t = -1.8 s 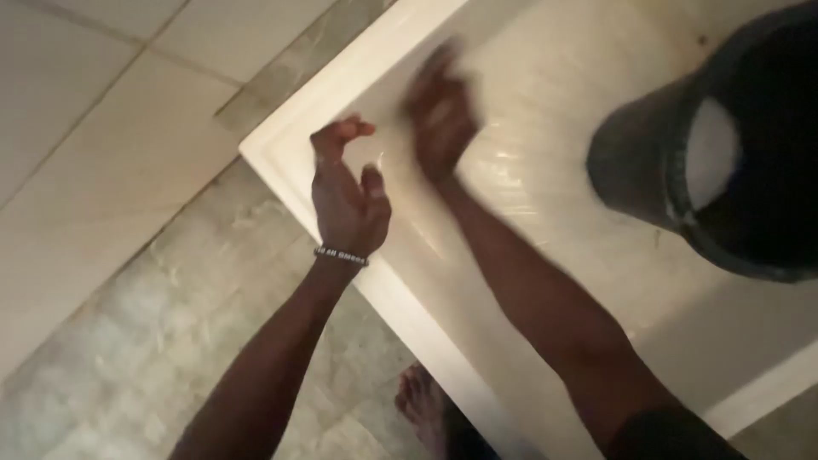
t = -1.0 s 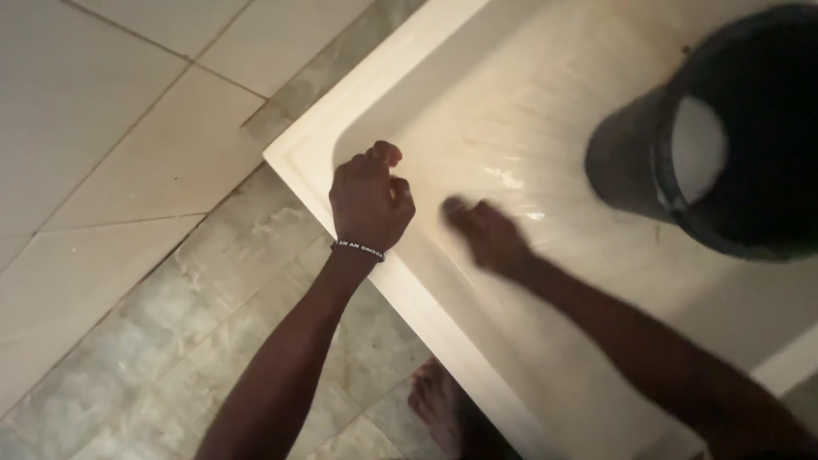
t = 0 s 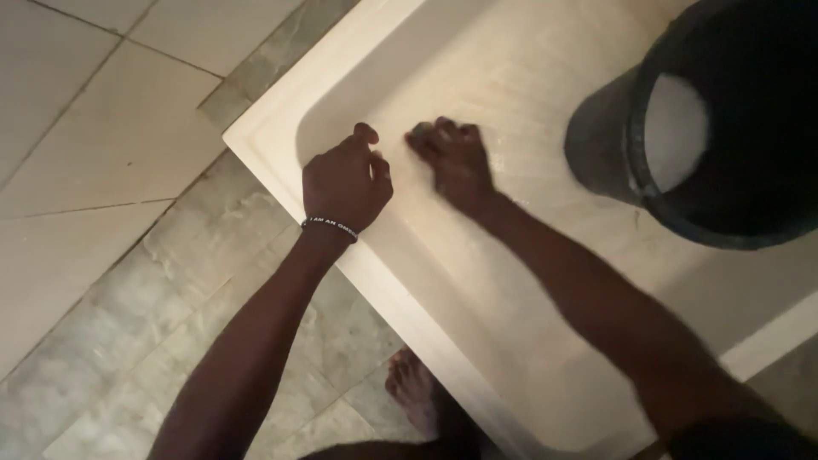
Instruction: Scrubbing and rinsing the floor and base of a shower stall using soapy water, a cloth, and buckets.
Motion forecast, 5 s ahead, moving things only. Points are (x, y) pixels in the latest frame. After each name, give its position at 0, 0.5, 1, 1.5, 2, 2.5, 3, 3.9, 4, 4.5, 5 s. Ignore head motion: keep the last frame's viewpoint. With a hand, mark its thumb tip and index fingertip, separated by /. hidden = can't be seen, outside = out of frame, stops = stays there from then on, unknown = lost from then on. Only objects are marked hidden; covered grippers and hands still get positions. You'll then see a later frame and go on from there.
grey scrubbing cloth: (423, 137) (416, 198) (452, 262) (460, 226) (469, 281) (515, 306) (546, 247) (638, 221) (643, 215) (628, 215) (629, 218)
left hand: (374, 159)/(372, 140) (381, 156)/(377, 142) (382, 155)/(380, 138) (383, 158)/(377, 147) (464, 257)/(501, 191) (485, 252)/(544, 217) (482, 274)/(537, 215) (498, 302)/(563, 246) (500, 302)/(566, 245) (502, 301)/(563, 246) (504, 295)/(558, 245)
right hand: (431, 149)/(416, 134) (433, 226)/(399, 198) (480, 276)/(440, 264) (481, 254)/(446, 240) (492, 295)/(458, 280) (539, 322)/(514, 293) (563, 273)/(541, 239) (637, 228)/(638, 224) (644, 212)/(649, 212) (634, 214)/(640, 215) (635, 196)/(653, 189)

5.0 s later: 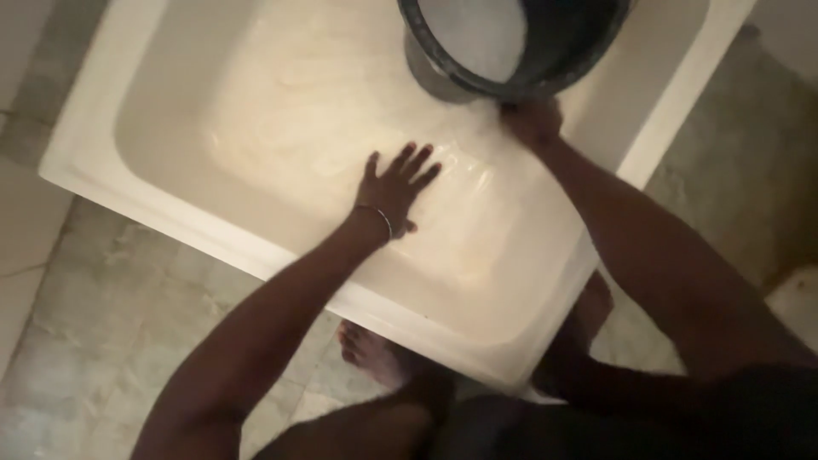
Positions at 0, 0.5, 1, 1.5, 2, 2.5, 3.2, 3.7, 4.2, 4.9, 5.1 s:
grey scrubbing cloth: (509, 115) (485, 113) (466, 214) (571, 91) (505, 207) (536, 157) (513, 234) (614, 93) (593, 123) (586, 79) (567, 85)
left hand: (415, 228)/(442, 161) (419, 228)/(445, 160) (426, 245)/(464, 175) (435, 236)/(471, 161) (441, 230)/(476, 155) (438, 233)/(468, 160) (464, 237)/(499, 169) (463, 252)/(492, 189) (537, 240)/(546, 173) (587, 262)/(561, 187) (610, 258)/(564, 190)
right hand: (503, 92)/(519, 80) (494, 108)/(501, 88) (475, 226)/(464, 211) (574, 97)/(580, 101) (510, 215)/(515, 217) (537, 165)/(539, 164) (528, 255)/(517, 260) (608, 158)/(615, 147) (597, 154)/(590, 152) (595, 96)/(589, 84) (569, 91)/(570, 93)

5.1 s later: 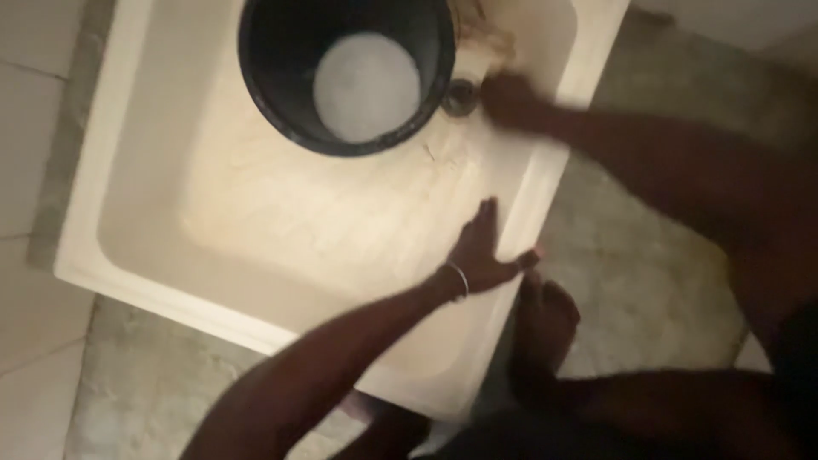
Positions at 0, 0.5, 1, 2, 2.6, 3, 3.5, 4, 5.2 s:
black plastic bucket: (346, 64) (346, 64) (346, 64) (346, 64) (346, 64) (346, 64) (346, 64) (346, 64) (212, 158)
grey scrubbing cloth: (488, 97) (486, 104) (483, 96) hidden (475, 78) (483, 86) (477, 134) (508, 74) (397, 88)
left hand: (536, 258)/(488, 199) (487, 212)/(470, 179) (467, 197)/(468, 141) (472, 189)/(471, 131) (464, 180)/(461, 125) (465, 178)/(438, 126) (462, 175)/(434, 128) (344, 151)/(367, 150) (140, 220)/(138, 220)
right hand: (490, 101)/(494, 103) (497, 111)/(507, 111) (493, 107)/(502, 107) (457, 86)/(451, 101) (464, 89)/(470, 89) (486, 109)/(491, 110) (483, 137)/(470, 135) (499, 50)/(503, 80) (381, 77)/(386, 82)

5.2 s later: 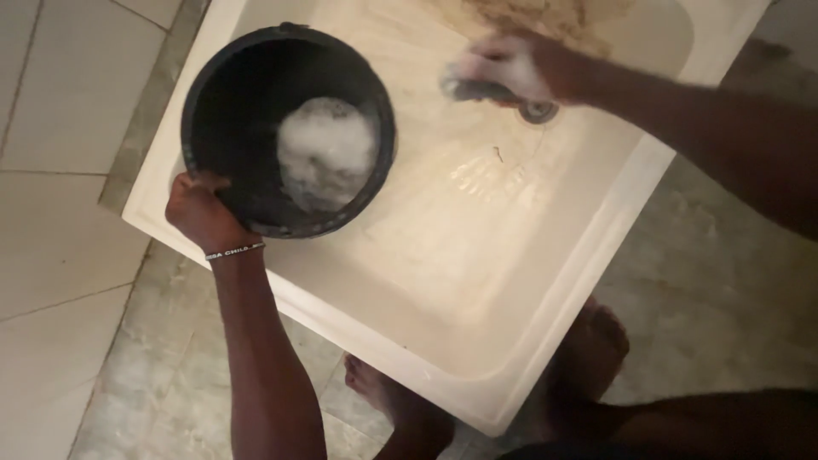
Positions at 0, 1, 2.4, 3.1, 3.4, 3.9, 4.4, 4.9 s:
black plastic bucket: (289, 130) (258, 109) stops
grey scrubbing cloth: (483, 88) (502, 47) (369, 50) (405, 41) outside (412, 32) (435, 14) (458, 81)
left hand: (212, 180)/(211, 179) (458, 129)/(429, 87) (439, 108)/(400, 79) (441, 103)/(403, 70) (440, 110)/(400, 74) (439, 109)/(399, 75) (443, 107)/(405, 71) (435, 106)/(427, 67)
right hand: (471, 75)/(472, 80) (511, 59)/(496, 36) (377, 62)/(365, 50) (403, 51)/(393, 38) (362, 5)/outside (410, 37)/(398, 17) (453, 30)/(432, 17) (467, 108)/(454, 95)

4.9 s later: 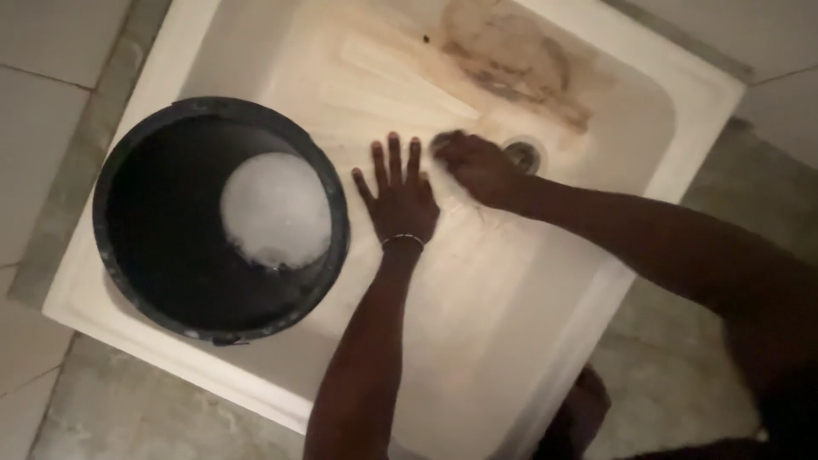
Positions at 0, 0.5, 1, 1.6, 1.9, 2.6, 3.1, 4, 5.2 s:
grey scrubbing cloth: (446, 147) (533, 121) (514, 174) (516, 143) (509, 164) (514, 144) (519, 157) (646, 193) (650, 176)
left hand: (423, 177)/(414, 137) (433, 181)/(418, 142) (479, 212)/(469, 171) (516, 233)/(502, 186) (514, 229)/(499, 184) (519, 235)/(506, 188) (523, 232)/(509, 185) (544, 227)/(519, 194) (635, 230)/(623, 189)
right hand: (455, 174)/(442, 162) (537, 137)/(529, 125) (522, 196)/(503, 183) (516, 164)/(518, 137) (514, 179)/(513, 158) (518, 159)/(522, 138) (531, 187)/(534, 177) (643, 207)/(647, 174) (648, 176)/(680, 152)

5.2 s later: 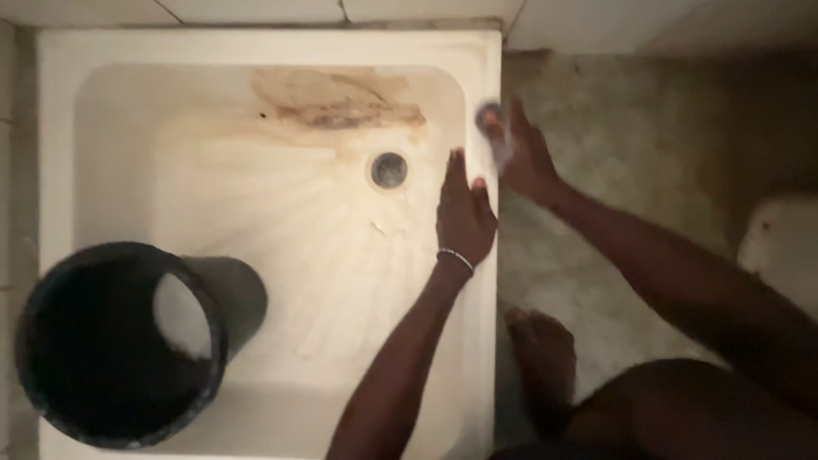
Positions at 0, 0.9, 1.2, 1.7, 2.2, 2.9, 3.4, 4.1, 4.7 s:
grey scrubbing cloth: (493, 128) (511, 80) (508, 80) (504, 87) (501, 129) (498, 107) (505, 114) (508, 60) (464, 60)
left hand: (482, 181)/(459, 152) (486, 175)/(462, 147) (488, 181)/(466, 153) (486, 172)/(460, 143) (488, 171)/(465, 141) (494, 170)/(463, 142) (492, 164)/(460, 138) (494, 167)/(464, 141) (496, 177)/(465, 150)
right hand: (490, 129)/(506, 97) (499, 83)/(500, 88) (506, 79)/(504, 81) (490, 85)/(492, 79) (489, 125)/(490, 115) (487, 106)/(495, 103) (490, 108)/(500, 131) (501, 65)/(498, 44) (460, 66)/(484, 68)

